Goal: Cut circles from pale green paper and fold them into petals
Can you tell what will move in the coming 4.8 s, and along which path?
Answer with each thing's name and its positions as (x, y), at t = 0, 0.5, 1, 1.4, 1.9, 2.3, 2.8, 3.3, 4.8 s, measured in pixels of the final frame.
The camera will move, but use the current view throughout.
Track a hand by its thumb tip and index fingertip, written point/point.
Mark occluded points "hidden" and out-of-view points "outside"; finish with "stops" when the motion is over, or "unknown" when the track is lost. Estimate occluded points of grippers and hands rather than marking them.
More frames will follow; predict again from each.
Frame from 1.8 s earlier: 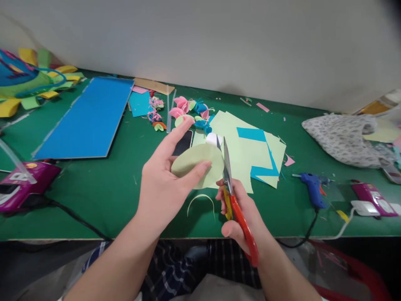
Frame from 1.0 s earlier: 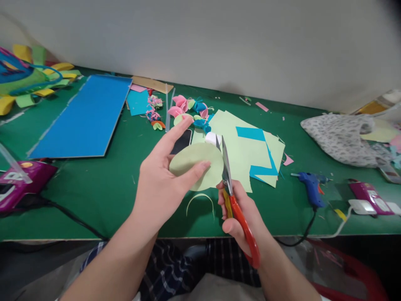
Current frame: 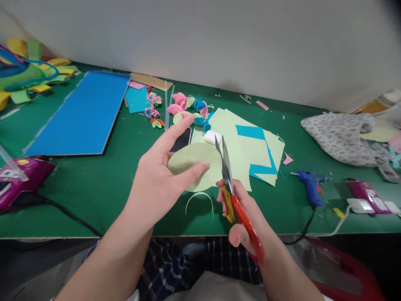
pale green paper circle: (196, 165) (197, 166) (207, 165) (214, 159) (212, 160) (200, 155) (191, 155) stops
scissors with red and yellow handles: (232, 195) (232, 195) (246, 177) (249, 161) (247, 160) (245, 175) (222, 193) stops
left hand: (209, 164)/(193, 118) (210, 164)/(196, 119) (215, 162)/(205, 132) (218, 156)/(208, 139) (220, 164)/(204, 135) (208, 153)/(180, 119) (201, 157)/(165, 108) (202, 157)/(163, 110) (202, 155)/(166, 112)
right hand: (241, 240)/(217, 187) (235, 229)/(218, 190) (225, 180)/(231, 169) (230, 163)/(237, 154) (227, 163)/(235, 153) (239, 188)/(228, 165) (219, 235)/(208, 181) (215, 233)/(205, 184) (220, 230)/(206, 186)

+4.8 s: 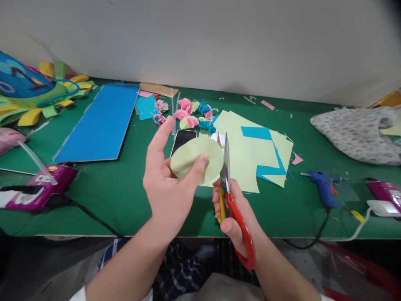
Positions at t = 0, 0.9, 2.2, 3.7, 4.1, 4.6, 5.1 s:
scissors with red and yellow handles: (228, 195) (230, 195) (243, 190) (233, 196) (235, 197) (239, 199) (243, 202)
left hand: (207, 158)/(174, 120) (205, 158)/(176, 116) (205, 161)/(184, 117) (208, 160)/(183, 117) (207, 160)/(185, 116) (208, 162)/(187, 118) (210, 163)/(190, 119)
right hand: (226, 229)/(213, 187) (228, 227)/(216, 193) (250, 221)/(227, 184) (228, 226)/(218, 192) (230, 229)/(223, 196) (235, 234)/(227, 200) (240, 236)/(232, 203)

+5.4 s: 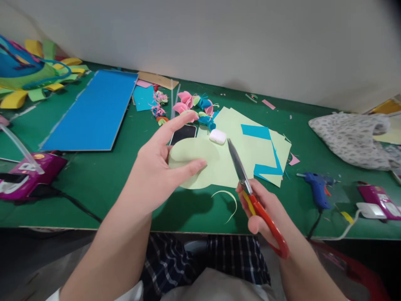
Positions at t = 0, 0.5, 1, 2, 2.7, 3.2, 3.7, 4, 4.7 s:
pale green paper circle: (194, 161) (202, 164) (202, 166) (217, 169) (203, 168) (201, 170) (201, 171) stops
scissors with red and yellow handles: (249, 194) (241, 195) (239, 194) (263, 160) (238, 191) (239, 194) stops
left hand: (207, 161)/(195, 115) (214, 164)/(198, 121) (217, 165)/(201, 122) (227, 166)/(214, 134) (214, 162)/(190, 109) (213, 167)/(189, 104) (212, 165)/(193, 104) (214, 167)/(198, 106) (213, 169)/(202, 107)
right hand: (254, 232)/(236, 196) (247, 234)/(224, 189) (243, 233)/(224, 190) (236, 163)/(245, 152) (245, 238)/(221, 181) (248, 239)/(221, 186) (251, 236)/(224, 189) (260, 242)/(223, 184) (252, 235)/(221, 188)

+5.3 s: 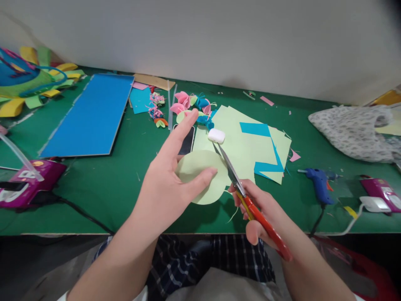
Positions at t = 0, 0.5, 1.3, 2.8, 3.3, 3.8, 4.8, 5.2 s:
pale green paper circle: (202, 176) (201, 178) hidden (225, 167) (219, 162) (219, 166) (217, 167) (202, 158)
scissors with red and yellow handles: (244, 197) (246, 199) (246, 199) (261, 149) (261, 158) (252, 164) (257, 162) (252, 175)
right hand: (256, 238)/(227, 193) (258, 242)/(230, 198) (237, 251)/(228, 193) (244, 154)/(248, 142) (242, 163)/(246, 151) (233, 172)/(237, 158) (237, 167)/(243, 156) (240, 181)/(237, 169)

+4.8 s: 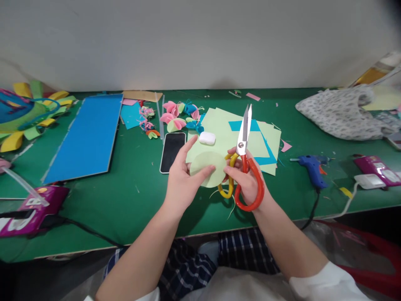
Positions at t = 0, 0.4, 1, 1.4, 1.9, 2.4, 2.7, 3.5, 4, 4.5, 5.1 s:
pale green paper circle: (209, 169) (191, 162) (219, 176) (219, 176) (210, 183) (204, 186) (206, 189) (204, 186) (204, 186) (204, 186) (202, 183)
scissors with red and yellow handles: (242, 159) (237, 172) (256, 161) stops
thin curved pale green paper strip: (226, 191) (226, 191) (226, 191) (236, 196) (251, 189) hidden hidden hidden hidden hidden hidden
left hand: (215, 166)/(194, 137) (197, 156)/(171, 130) (206, 172)/(205, 159) (219, 193)/(219, 184) (209, 185)/(208, 176) (204, 185)/(206, 181) (204, 186)/(206, 184) (202, 187)/(202, 188) (203, 187)/(201, 188) (202, 187)/(200, 189) (201, 187)/(199, 181)
right hand: (225, 166)/(229, 155) (226, 179)/(225, 168) (254, 165)/(251, 154) (233, 189)/(233, 185) (252, 188)/(245, 187) (213, 182)/(217, 165) (276, 232)/(269, 211) (284, 271)/(275, 251) (298, 252)/(300, 242) (225, 235)/(225, 225) (258, 273)/(251, 270)

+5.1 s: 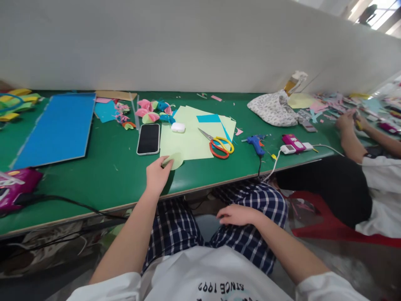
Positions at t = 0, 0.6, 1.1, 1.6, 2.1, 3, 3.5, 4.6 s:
pale green paper circle: (174, 161) (198, 149) (192, 140) (187, 140) (185, 132) (191, 117) stops
left hand: (172, 161)/(171, 159) (200, 148)/(195, 128) (192, 138)/(182, 124) (189, 137)/(177, 121) (189, 127)/(175, 108) (198, 117)/(199, 112) (198, 115)/(198, 110) (197, 118)/(199, 111)
right hand: (220, 221)/(216, 222) (204, 138)/(206, 143) (200, 134)/(202, 142) (201, 143)/(200, 148) (218, 147)/(217, 135) (209, 149)/(205, 132) (209, 152)/(202, 137) (208, 148)/(203, 137)

